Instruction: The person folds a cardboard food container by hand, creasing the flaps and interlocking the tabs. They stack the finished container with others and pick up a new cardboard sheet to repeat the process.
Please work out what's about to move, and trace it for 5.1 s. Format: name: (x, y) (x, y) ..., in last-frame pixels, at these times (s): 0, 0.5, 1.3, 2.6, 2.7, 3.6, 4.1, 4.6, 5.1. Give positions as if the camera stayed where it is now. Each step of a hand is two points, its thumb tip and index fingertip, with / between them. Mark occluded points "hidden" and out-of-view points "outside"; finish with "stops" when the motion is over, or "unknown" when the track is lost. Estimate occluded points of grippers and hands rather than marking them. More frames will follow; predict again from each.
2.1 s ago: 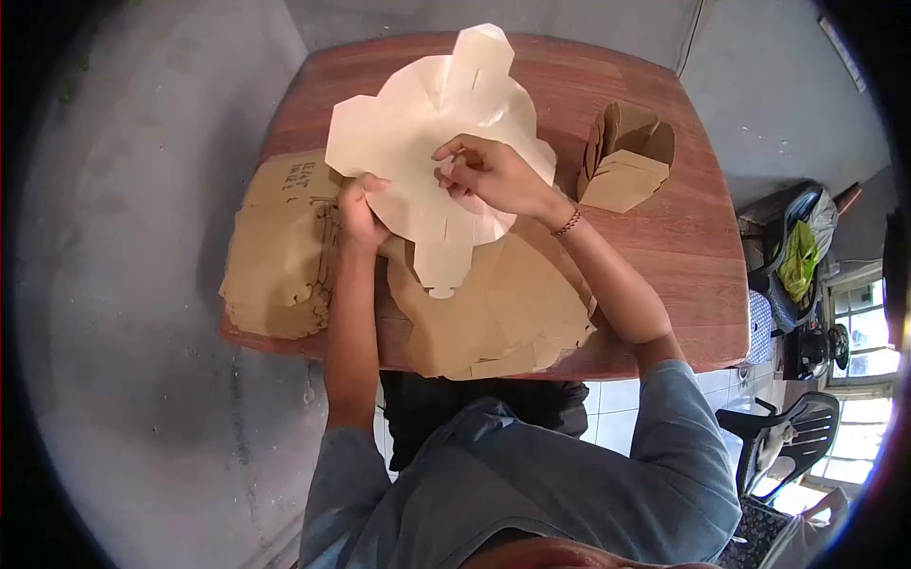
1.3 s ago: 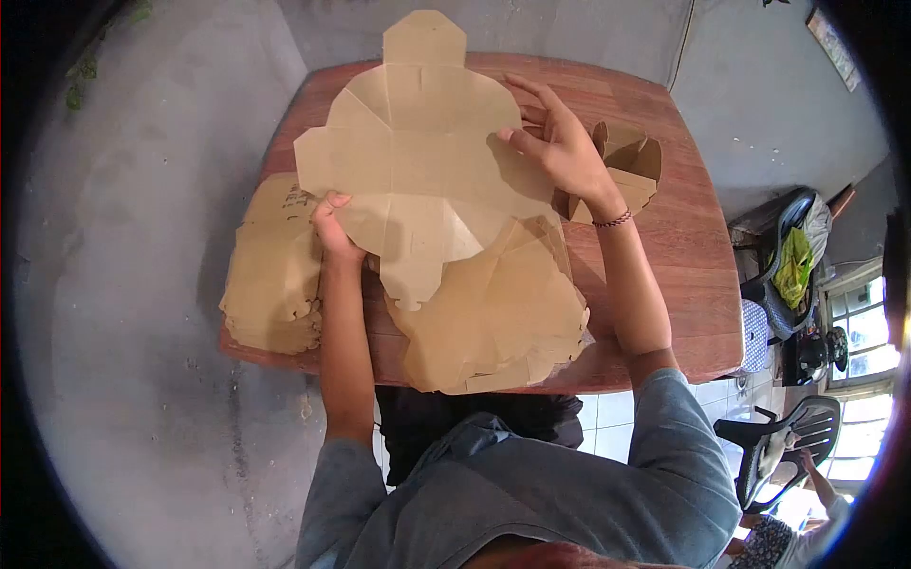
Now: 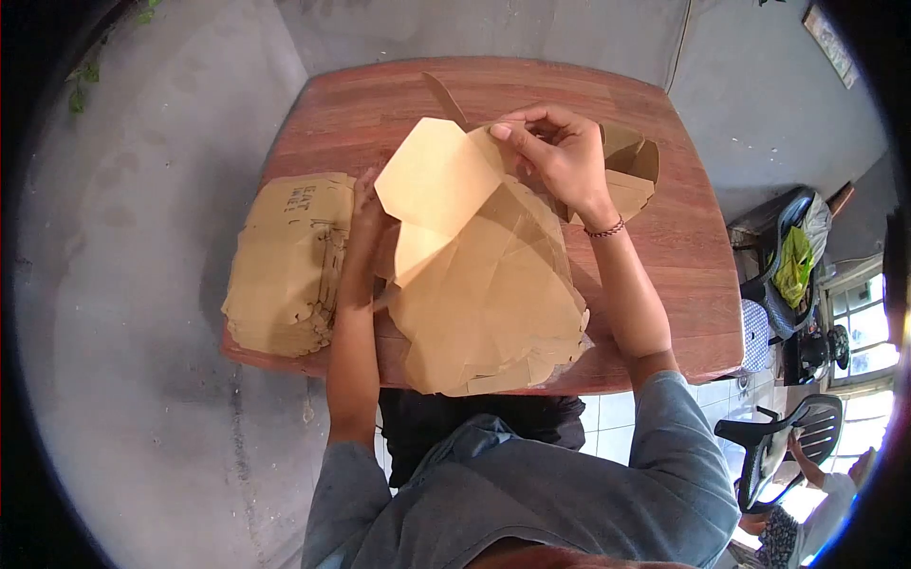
brown cardboard food container blank: (434, 192) (407, 196) (414, 176) (411, 183) (409, 179) (397, 189) (424, 204) (418, 198) (409, 195)
left hand: (382, 179)/(376, 170) (308, 233)/(383, 179) (412, 197)/(420, 179) (408, 192)/(411, 170) (410, 194)/(410, 170) (418, 227)/(416, 176) (452, 220)/(440, 181) (431, 207)/(423, 171) (425, 204)/(414, 169)
right hand: (496, 132)/(499, 127) (467, 215)/(456, 208) (447, 212)/(442, 200) (448, 207)/(433, 187) (447, 201)/(429, 159) (441, 186)/(442, 139) (458, 173)/(467, 164) (455, 183)/(450, 150) (438, 198)/(440, 142)

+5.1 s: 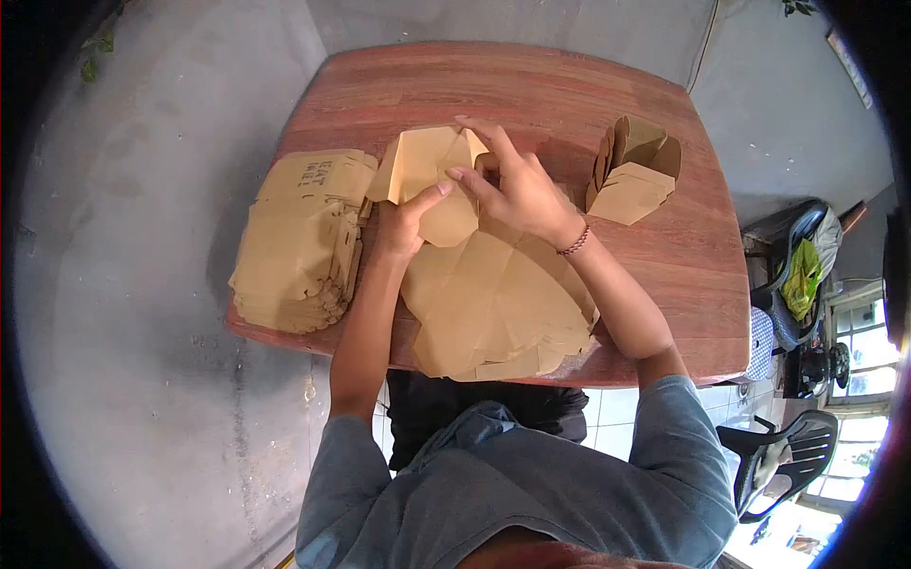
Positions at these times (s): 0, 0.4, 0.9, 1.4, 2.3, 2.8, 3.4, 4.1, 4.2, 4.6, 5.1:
brown cardboard food container blank: (430, 174) (435, 175) (459, 144) (484, 111) (434, 129) (445, 150) (444, 167) (472, 185) (471, 184) (476, 178) (473, 185)
left hand: (446, 184)/(436, 148) (450, 185)/(441, 148) (448, 182)/(447, 147) (504, 224)/(494, 196) (427, 178)/(414, 153) (445, 187)/(447, 178) (433, 193)/(434, 196) (457, 204)/(458, 201) (454, 200)/(456, 195) (457, 199)/(446, 179) (458, 207)/(449, 192)
right hand: (460, 179)/(465, 122) (467, 178)/(465, 122) (496, 148)/(516, 103) (533, 128)/(536, 106) (480, 159)/(516, 90) (483, 143)/(523, 73) (484, 181)/(456, 154) (500, 195)/(494, 183) (499, 197)/(493, 184) (507, 203)/(506, 199) (506, 222)/(501, 217)

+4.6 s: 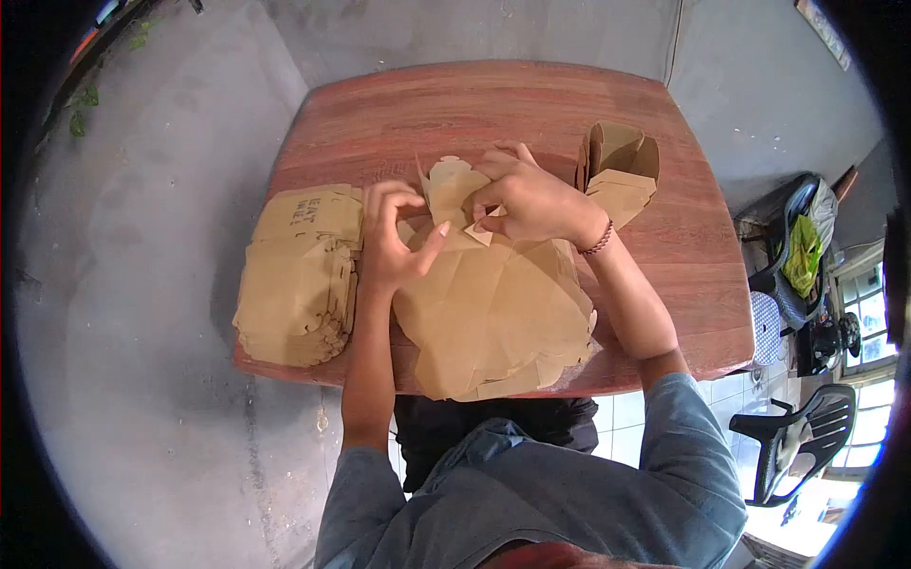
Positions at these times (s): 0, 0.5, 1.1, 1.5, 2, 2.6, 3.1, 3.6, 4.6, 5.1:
brown cardboard food container blank: (455, 203) (453, 211) (443, 208) (442, 208) (441, 202) (433, 163) (424, 176) (432, 190) (470, 193) (463, 191)
left hand: (439, 226)/(426, 208) (441, 234)/(431, 220) (444, 233)/(432, 215) (442, 230)/(433, 211) (437, 226)/(423, 216) (433, 209)/(375, 165) (408, 224)/(350, 168) (391, 215)/(381, 164) (431, 228)/(409, 162) (426, 213)/(389, 162)
right hand: (488, 224)/(486, 221) (488, 243)/(483, 239) (467, 215)/(472, 210) (469, 218)/(471, 209) (484, 213)/(457, 172) (468, 203)/(462, 190) (445, 230)/(436, 197) (513, 216)/(419, 215) (474, 213)/(453, 180) (463, 219)/(445, 202)

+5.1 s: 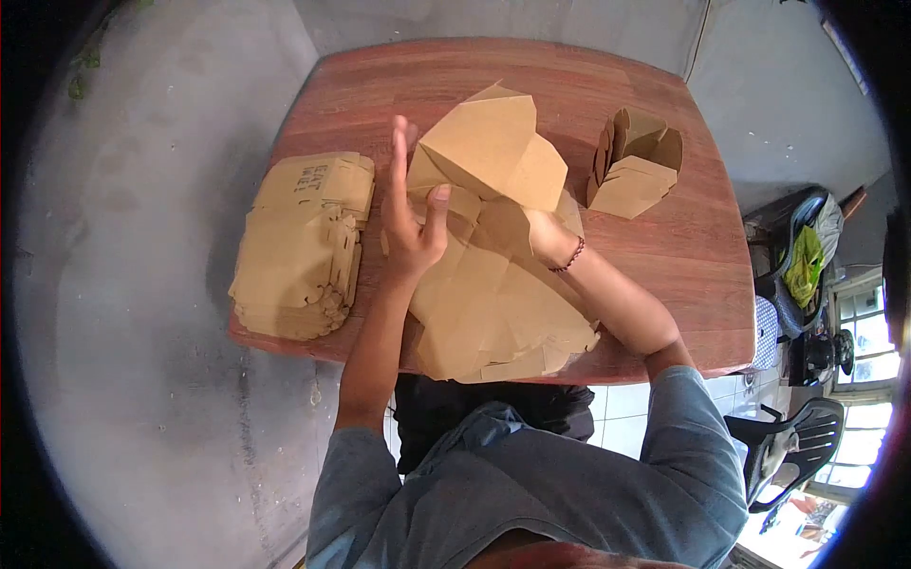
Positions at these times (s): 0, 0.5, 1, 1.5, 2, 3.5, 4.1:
brown cardboard food container blank: (484, 164) (491, 169) (485, 146) (487, 145) (512, 161) (480, 116) (471, 146)
left hand: (445, 184)/(408, 128) (447, 184)/(446, 147) (451, 180)/(409, 122) (465, 194)/(416, 129) (484, 235)/(433, 133) (433, 181)/(433, 171) (432, 175)/(424, 180)
right hand: (481, 194)/(461, 175) (478, 170)/(466, 159) (475, 178)/(466, 163) (471, 194)/(457, 175) (476, 232)/(470, 214) (493, 153)/(464, 155) (500, 129)/(459, 145)

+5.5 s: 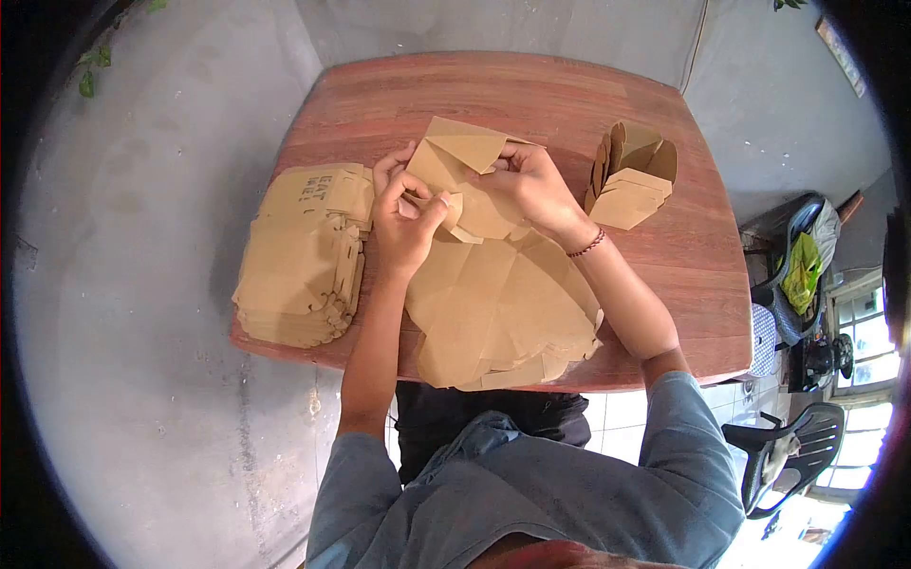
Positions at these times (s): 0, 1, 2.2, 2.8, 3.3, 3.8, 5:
brown cardboard food container blank: (467, 174) (468, 186) (472, 185) (462, 183) (476, 172) (472, 170) (460, 193)
left hand: (446, 195)/(428, 200) (457, 194)/(414, 159) (452, 185)/(437, 163) (425, 179)/(422, 166) (459, 198)/(450, 165) (448, 192)/(442, 166) (486, 258)/(426, 193)
right hand: (471, 172)/(460, 160) (461, 192)/(456, 179) (485, 209)/(467, 174) (482, 212)/(473, 185) (488, 198)/(484, 185) (480, 201)/(479, 183) (544, 145)/(479, 180)

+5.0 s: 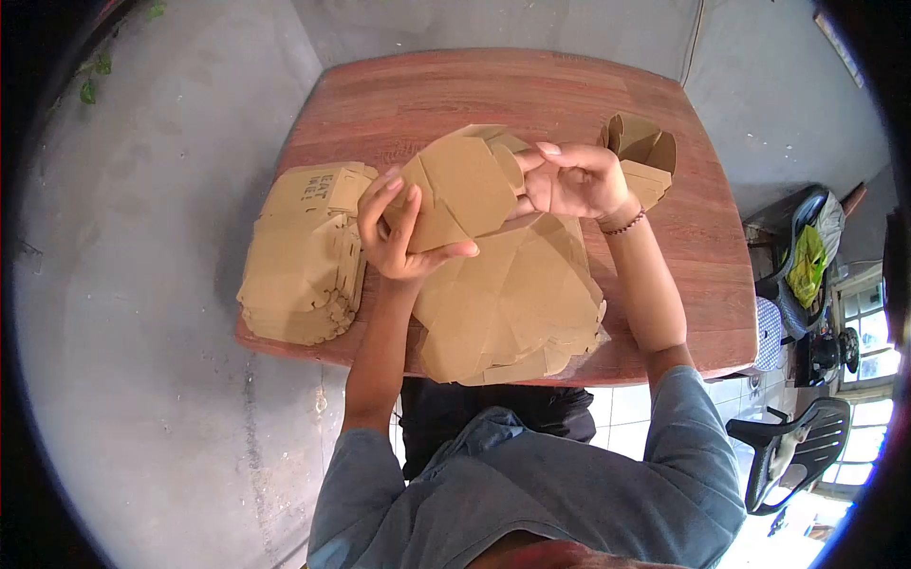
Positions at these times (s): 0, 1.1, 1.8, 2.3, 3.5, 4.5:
brown cardboard food container blank: (455, 188) (491, 211) (463, 180) (532, 135) (671, 136) (639, 147)
left hand: (484, 252)/(423, 188) (499, 283)/(463, 214) (460, 243)/(388, 190) (484, 269)/(426, 162) (611, 192)/(604, 155) (625, 215)/(602, 159)
right hand: (538, 138)/(474, 174) (518, 194)/(481, 176) (502, 198)/(484, 188) (580, 180)/(563, 162) (707, 159)/(691, 135) (645, 159)/(634, 148)

